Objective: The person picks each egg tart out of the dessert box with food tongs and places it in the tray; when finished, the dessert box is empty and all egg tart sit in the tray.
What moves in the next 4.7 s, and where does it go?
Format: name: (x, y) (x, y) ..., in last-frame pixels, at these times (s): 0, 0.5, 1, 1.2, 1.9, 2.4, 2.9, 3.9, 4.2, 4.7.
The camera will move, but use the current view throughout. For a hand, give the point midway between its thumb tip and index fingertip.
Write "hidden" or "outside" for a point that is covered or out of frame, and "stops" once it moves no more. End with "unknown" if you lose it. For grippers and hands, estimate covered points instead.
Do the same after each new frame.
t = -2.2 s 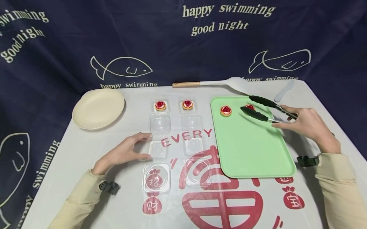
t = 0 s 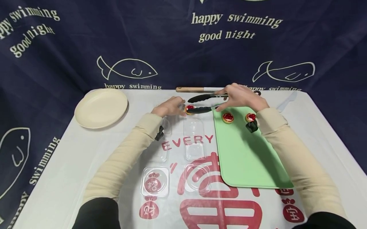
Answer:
black-tipped metal food tongs: (219, 102) (213, 100) (215, 103) (223, 104) (266, 134) (266, 138) (267, 138) (263, 136) (241, 124) (200, 102)
egg tart with red berries: (190, 109) (190, 109) (190, 108) (195, 106) (233, 134) (234, 138) stops
left hand: (189, 111) (189, 112) (189, 111) (189, 109) (189, 109) (189, 108) (189, 108) (161, 104) (160, 107) (160, 107)
right hand: (218, 104) (214, 103) (214, 105) (223, 106) (267, 136) (266, 141) (268, 140) (262, 136) (240, 123) (200, 103)

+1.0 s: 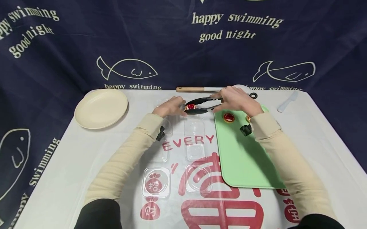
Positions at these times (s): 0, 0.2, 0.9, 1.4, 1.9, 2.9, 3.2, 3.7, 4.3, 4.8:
black-tipped metal food tongs: (216, 103) (223, 104) (267, 134) (267, 138) (268, 139) (263, 136) (241, 124) (200, 102) (188, 97) (182, 97)
egg tart with red berries: (190, 108) (196, 106) (233, 134) (235, 138) stops
left hand: (189, 111) (190, 110) (189, 109) (189, 109) (189, 108) (161, 105) (160, 108) stops
right hand: (215, 105) (224, 106) (267, 136) (267, 141) (269, 141) (262, 136) (241, 124) (201, 103) (187, 99) (183, 100)

